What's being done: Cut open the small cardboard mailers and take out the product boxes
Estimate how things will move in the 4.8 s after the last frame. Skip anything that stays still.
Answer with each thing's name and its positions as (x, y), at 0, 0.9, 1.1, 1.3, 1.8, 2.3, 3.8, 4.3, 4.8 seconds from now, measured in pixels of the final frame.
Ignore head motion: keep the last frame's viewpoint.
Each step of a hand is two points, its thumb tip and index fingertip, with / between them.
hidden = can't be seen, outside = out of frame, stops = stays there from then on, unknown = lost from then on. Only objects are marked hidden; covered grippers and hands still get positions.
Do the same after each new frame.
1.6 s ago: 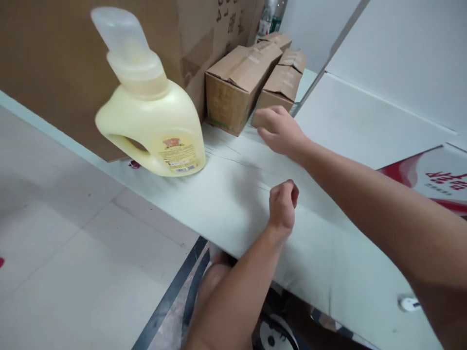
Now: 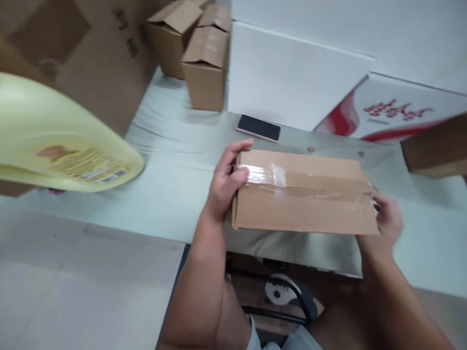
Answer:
cardboard mailer with green print: (303, 192) (372, 218) (381, 220) (386, 221) (384, 220) (378, 214) (378, 216) (379, 215) (391, 220)
white utility knife: hidden (396, 216) (433, 214) outside outside (458, 257) hidden hidden outside
left hand: (247, 168)/(250, 149) (309, 193)/(300, 167) (312, 196)/(299, 168) (314, 199)/(298, 170) (318, 202)/(293, 172) (309, 202)/(295, 171) (310, 203)/(295, 171) (310, 203)/(295, 172) (309, 199)/(300, 170)
right hand: (353, 202)/(352, 188) (387, 218)/(377, 204) (410, 213)/(407, 202) (455, 213)/outside unknown

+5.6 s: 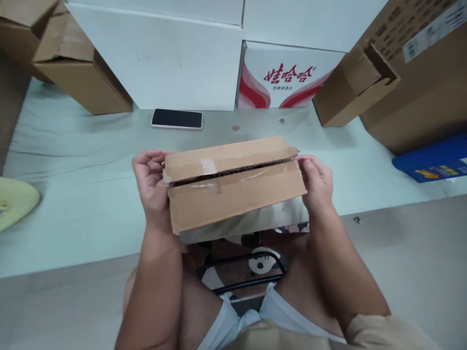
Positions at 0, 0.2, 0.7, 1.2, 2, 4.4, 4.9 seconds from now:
cardboard mailer with green print: (233, 183) (235, 190) (235, 208) (234, 212) (235, 205) (135, 153) (135, 153)
white Su-per Meal product box: hidden (237, 191) (237, 191) (237, 191) (227, 190) (414, 208) hidden
left hand: (175, 178)/(157, 156) (175, 171)/(154, 158) (190, 190)/(198, 171) (180, 205)/(204, 199) (197, 238)/(150, 193) (256, 180)/(244, 142) (272, 221)/(274, 178)
right hand: (301, 161)/(290, 162) (335, 170)/(309, 177) (297, 217)/(276, 214) (303, 221)/(277, 228) (254, 206)/(246, 169) (328, 199)/(342, 130) (425, 336)/(445, 155)

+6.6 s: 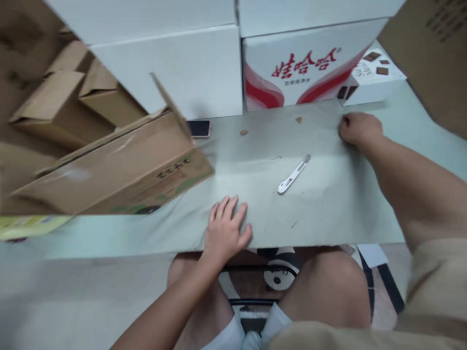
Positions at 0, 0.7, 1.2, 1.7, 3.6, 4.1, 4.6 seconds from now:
cardboard mailer with green print: (124, 167) (147, 164) (457, 123) hidden hidden (377, 73) (377, 73)
plain narrow cardboard mailer: (57, 112) (57, 112) (57, 112) (57, 112) (82, 137) (168, 180) (261, 177)
left hand: (246, 225)/(245, 206) (248, 228)/(246, 208) (246, 226)/(245, 206) (246, 224)/(245, 205) (89, 141)/(49, 125) (133, 242)/(114, 195) (232, 230)/(217, 181)
right hand: (342, 126)/(339, 126) (184, 107)/(200, 121) outside unknown

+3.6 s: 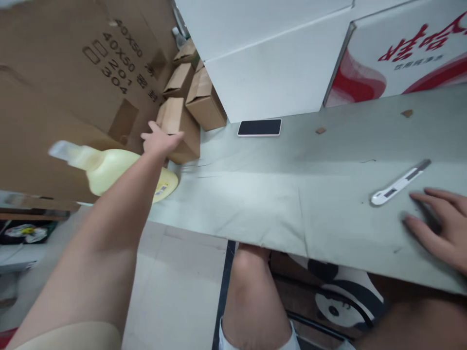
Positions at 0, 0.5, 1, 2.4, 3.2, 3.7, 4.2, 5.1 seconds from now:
plain narrow cardboard mailer: (179, 129) (239, 169) (354, 175) (353, 186) (360, 188) (365, 188) (370, 189) (362, 198)
white utility knife: (399, 184) (399, 184) hidden hidden outside outside outside (465, 173)
left hand: (190, 130)/(169, 119) (224, 216)/(213, 174) (328, 227)/(310, 171) (296, 183)/(308, 177) (281, 171)/(311, 176) (282, 160)/(314, 174) (293, 165)/(320, 176) (319, 184)/(322, 183)
right hand: (403, 214)/(404, 199) (410, 211)/(408, 193) (411, 208)/(408, 192) (450, 203)/(451, 186) outside unknown

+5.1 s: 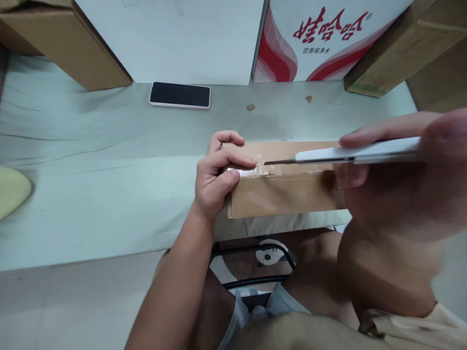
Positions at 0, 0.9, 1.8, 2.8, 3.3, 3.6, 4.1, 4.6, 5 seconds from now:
plain narrow cardboard mailer: (285, 180) (292, 181) (303, 182) (303, 180) (303, 179) (304, 179) (312, 176) (311, 187) (315, 181)
white utility knife: (358, 154) hidden (437, 168) (440, 157) (386, 147) (353, 141) stops
left hand: (248, 176)/(253, 172) (247, 175)/(255, 172) (246, 174)/(251, 167) (244, 174)/(248, 166) (241, 173)/(249, 165) (242, 172)/(248, 165) (235, 166)/(247, 156) (213, 149)/(224, 166) (234, 183)/(238, 188)

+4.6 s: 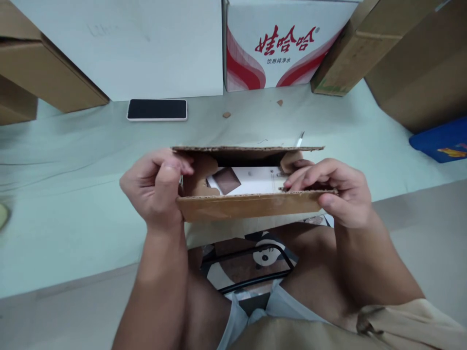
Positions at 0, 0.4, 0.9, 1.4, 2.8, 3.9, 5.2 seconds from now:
plain narrow cardboard mailer: (252, 185) (250, 179) (255, 179) (259, 182) (239, 170) (111, 142) (111, 142)
white Su-per Meal product box: (247, 181) (247, 181) (247, 181) (247, 181) (368, 97) (280, 147) (253, 114)
left hand: (174, 161)/(187, 174) (191, 188)/(207, 193) (194, 193)/(192, 198) (190, 187)/(198, 197) (174, 167)/(158, 174) (181, 194)/(158, 172) (248, 185)/(228, 152)
right hand: (310, 200)/(303, 191) (322, 183)/(300, 202) (303, 179)/(303, 193) (295, 212)/(292, 170) outside/(350, 93) (318, 153)/(293, 127) (289, 159)/(285, 133)

